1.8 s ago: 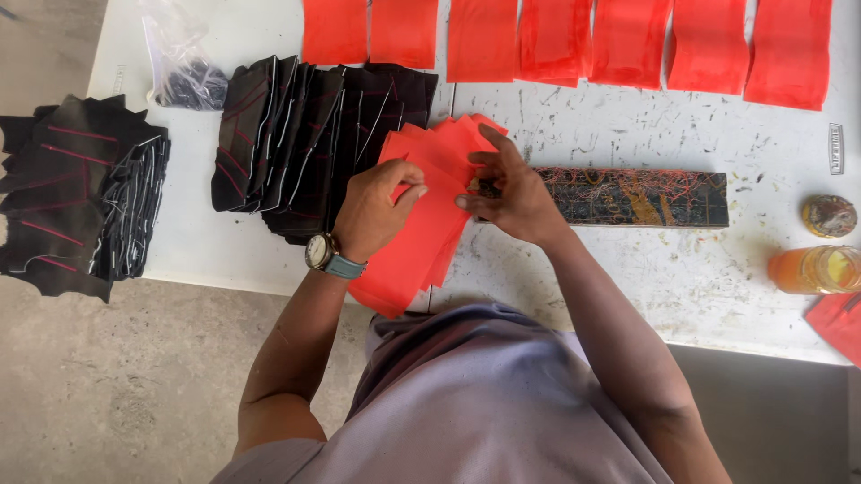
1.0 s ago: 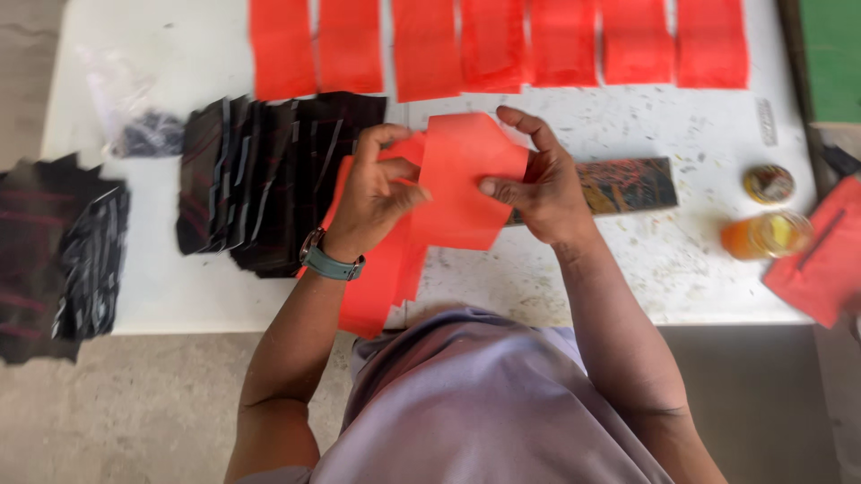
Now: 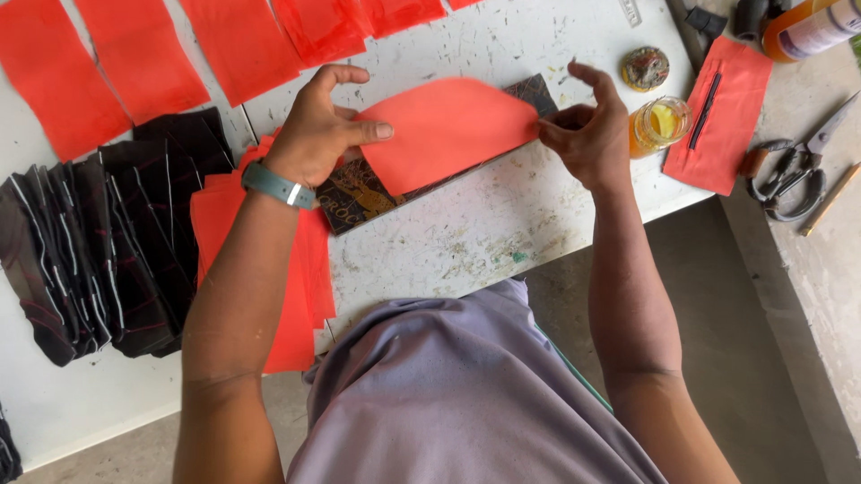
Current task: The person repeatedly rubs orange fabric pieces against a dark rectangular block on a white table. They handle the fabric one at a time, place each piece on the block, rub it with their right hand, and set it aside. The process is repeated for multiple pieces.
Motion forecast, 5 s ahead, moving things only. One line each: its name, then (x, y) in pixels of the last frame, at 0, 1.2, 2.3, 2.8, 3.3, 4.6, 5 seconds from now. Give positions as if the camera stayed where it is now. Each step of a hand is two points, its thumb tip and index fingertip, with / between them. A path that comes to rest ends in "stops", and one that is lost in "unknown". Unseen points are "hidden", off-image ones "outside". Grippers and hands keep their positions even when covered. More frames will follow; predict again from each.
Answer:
orange fabric piece: (447, 132) (444, 142) (478, 134) (471, 139) (477, 140) (483, 136) (476, 143)
left hand: (387, 139)/(368, 88) (386, 188)/(353, 126) (421, 170)/(398, 124) (410, 181)/(382, 127) (416, 182)/(392, 132) (437, 167)/(418, 119) (425, 182)/(401, 121)
right hand: (536, 125)/(571, 68) (553, 306)/(630, 267) (712, 162)/(686, 126) (562, 215)/(564, 129) (501, 256)/(469, 176) (679, 153)/(656, 120) (692, 189)/(695, 149)

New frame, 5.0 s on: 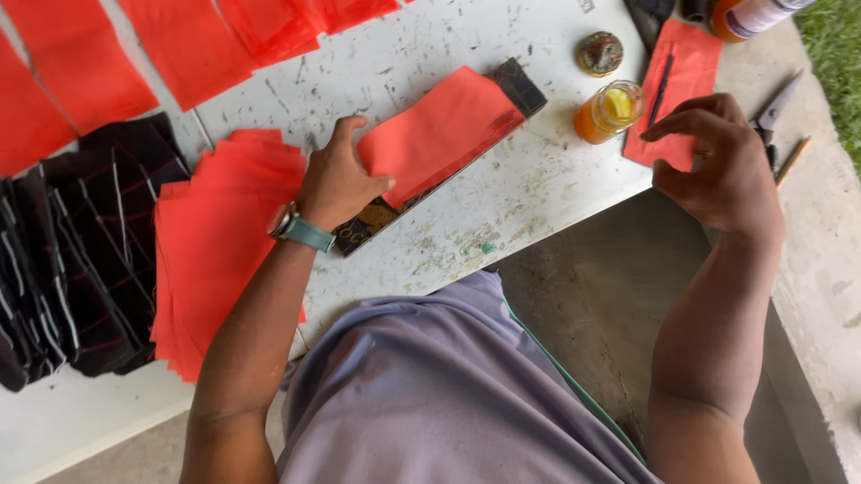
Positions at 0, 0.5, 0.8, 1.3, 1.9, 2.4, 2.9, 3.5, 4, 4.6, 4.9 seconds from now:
orange fabric piece: (439, 137) (433, 133) (439, 131) (456, 135) (466, 120) (495, 91) (561, 95) (456, 122) (402, 102) (402, 93) (405, 95)
left hand: (391, 180)/(361, 119) (384, 176)/(355, 117) (389, 106)/(364, 69) (478, 87)/(463, 70) (468, 121)/(461, 106) (479, 63)/(474, 42) (547, 106)/(540, 90) (417, 76)/(411, 72) (337, 47)/(335, 46) (334, 46)/(328, 42) (342, 39)/(312, 30)
right hand: (650, 169)/(649, 131) (481, 233)/(471, 139) (445, 264)/(403, 187) (470, 227)/(452, 153) (617, 148)/(629, 105) (603, 154)/(612, 112) (655, 150)/(663, 113) (665, 139)/(681, 104) (494, 208)/(478, 137) (444, 231)/(425, 151) (459, 213)/(434, 136)

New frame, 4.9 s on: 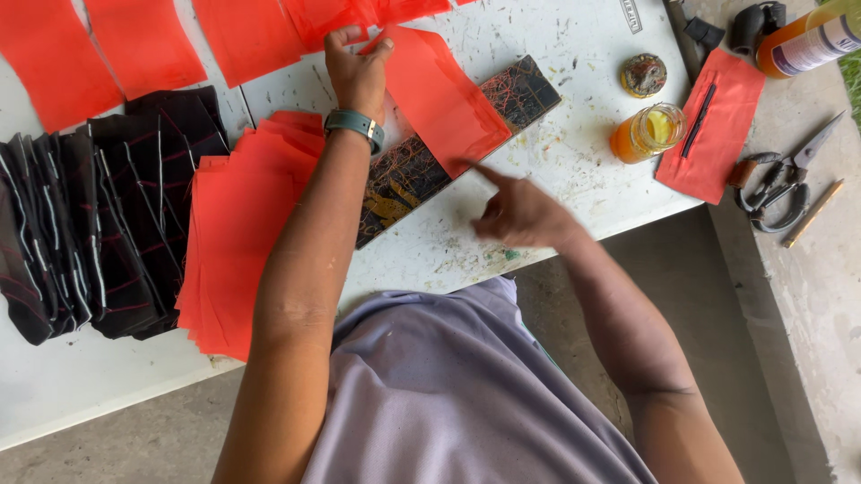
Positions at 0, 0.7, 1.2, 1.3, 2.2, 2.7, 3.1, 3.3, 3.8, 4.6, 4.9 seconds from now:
orange fabric piece: (441, 100) (439, 94) (453, 103) (456, 134) (649, 8) (460, 149) (560, 115) (613, 55) (534, 73) (453, 143) (453, 141)
dark rectangular block: (447, 151) (447, 151) (454, 156) (448, 172) (454, 165) stops
left hand: (387, 40)/(359, 29) (387, 41)/(380, 30) (401, 71)/(415, 72) (414, 84)/(423, 77) outside (437, 174)/(428, 142) (524, 102)/(546, 95) (589, 49)/(619, 23) (496, 101)/(497, 58) (414, 189)/(409, 153) (404, 191)/(398, 146)
right hand: (486, 219)/(470, 141) (498, 211)/(476, 166) (549, 132)/(547, 59) (548, 137)/(554, 65) (656, 170)/(671, 134) (667, 174)/(680, 142) (676, 165)/(714, 120) (698, 170)/(741, 128) (692, 167)/(738, 125) (525, 216)/(527, 139) (482, 250)/(462, 165)

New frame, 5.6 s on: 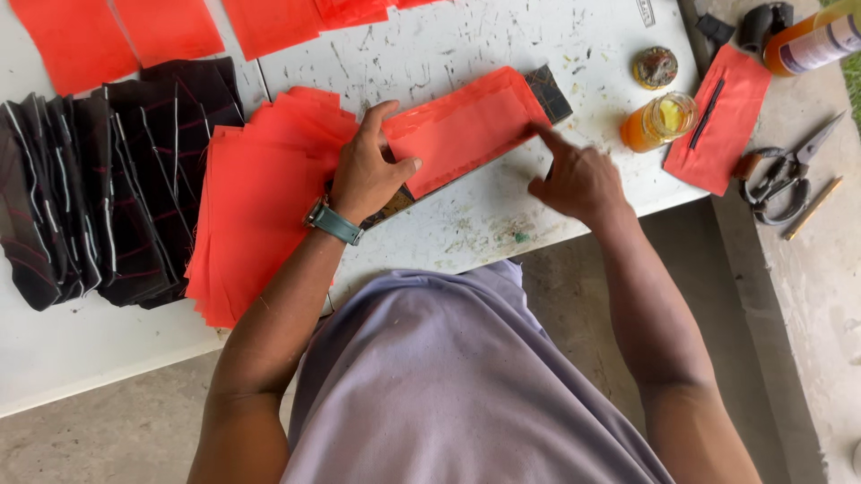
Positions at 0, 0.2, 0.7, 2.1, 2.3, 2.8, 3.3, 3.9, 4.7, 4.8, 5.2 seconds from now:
orange fabric piece: (464, 130) (463, 132) (485, 122) (486, 120) (490, 119) (475, 124) (486, 118) stops
left hand: (414, 164)/(391, 107) (412, 166)/(388, 102) (429, 146)/(403, 99) (428, 134)/(402, 90) (420, 119)/(392, 85) (407, 120)/(381, 81) stops
right hand: (538, 191)/(528, 131) (560, 170)/(563, 132) (665, 156)/(671, 136) (512, 204)/(512, 122) (487, 230)/(465, 156) (669, 158)/(682, 132) (663, 156)/(678, 134) (462, 234)/(442, 150) (467, 188)/(423, 137) (483, 210)/(449, 172) (681, 161)/(698, 122)

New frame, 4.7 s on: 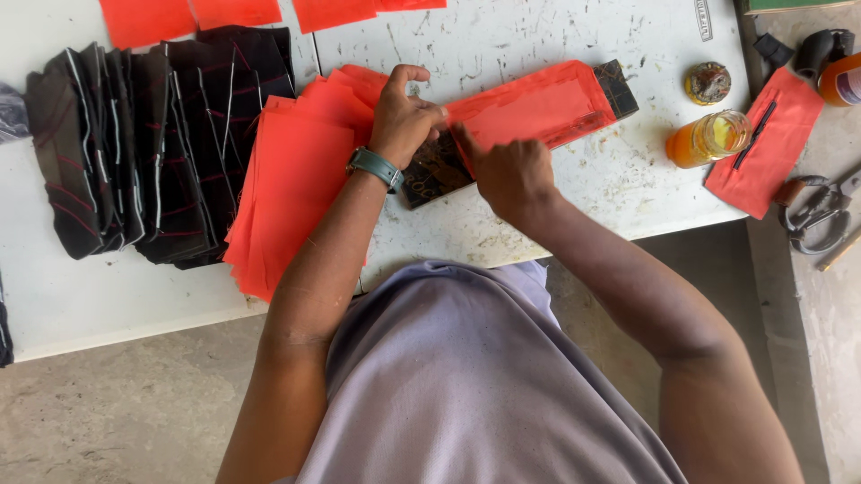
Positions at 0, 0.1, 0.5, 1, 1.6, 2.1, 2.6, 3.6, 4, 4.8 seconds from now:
right hand: (501, 180)/(463, 125) (515, 203)/(485, 162) (718, 172)/(740, 134) (720, 181)/(737, 146) (507, 153)/(467, 136) (500, 174)/(467, 154) (727, 170)/(742, 150) (481, 200)/(474, 161) (480, 200)/(481, 160) (466, 195)/(468, 158)

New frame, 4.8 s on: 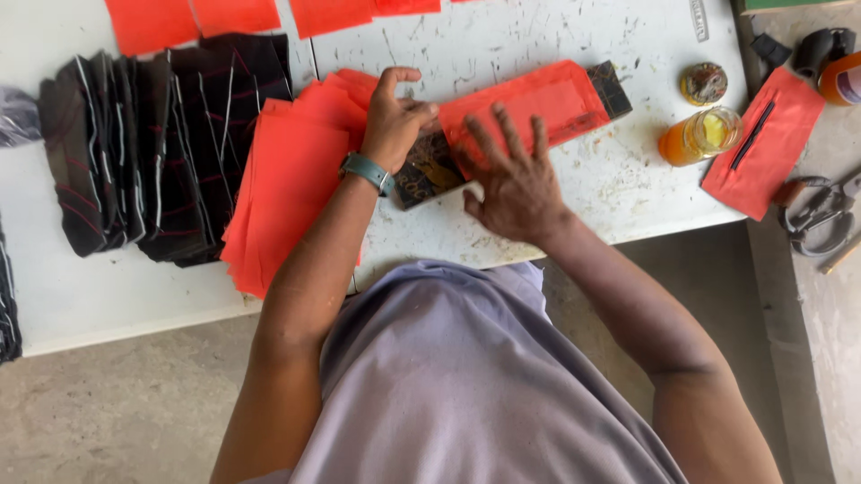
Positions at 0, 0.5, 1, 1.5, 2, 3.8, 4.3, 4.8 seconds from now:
orange fabric piece: (525, 113) (522, 131) (527, 139) (524, 144) (530, 143) outside stops
orange fabric piece: (296, 202) (296, 202) (296, 202) (296, 202) (296, 202) (296, 202) (296, 202) (304, 247)
dark rectangular block: (507, 136) (507, 136) (507, 136) (507, 136) (507, 136) (506, 156) (512, 149) (535, 172)
left hand: (435, 109)/(420, 80) (492, 104)/(455, 62) (584, 106)/(567, 36) (572, 108)/(598, 48) (586, 117)/(587, 55) outside (271, 25)/(237, 16) (282, 185)/(269, 188)
right hand: (465, 204)/(467, 168) (588, 181)/(636, 113) (600, 172)/(663, 92) (602, 172)/(650, 88) (606, 166)/(652, 82) (589, 174)/(604, 110) (594, 169)/(627, 109) (491, 192)/(523, 106)

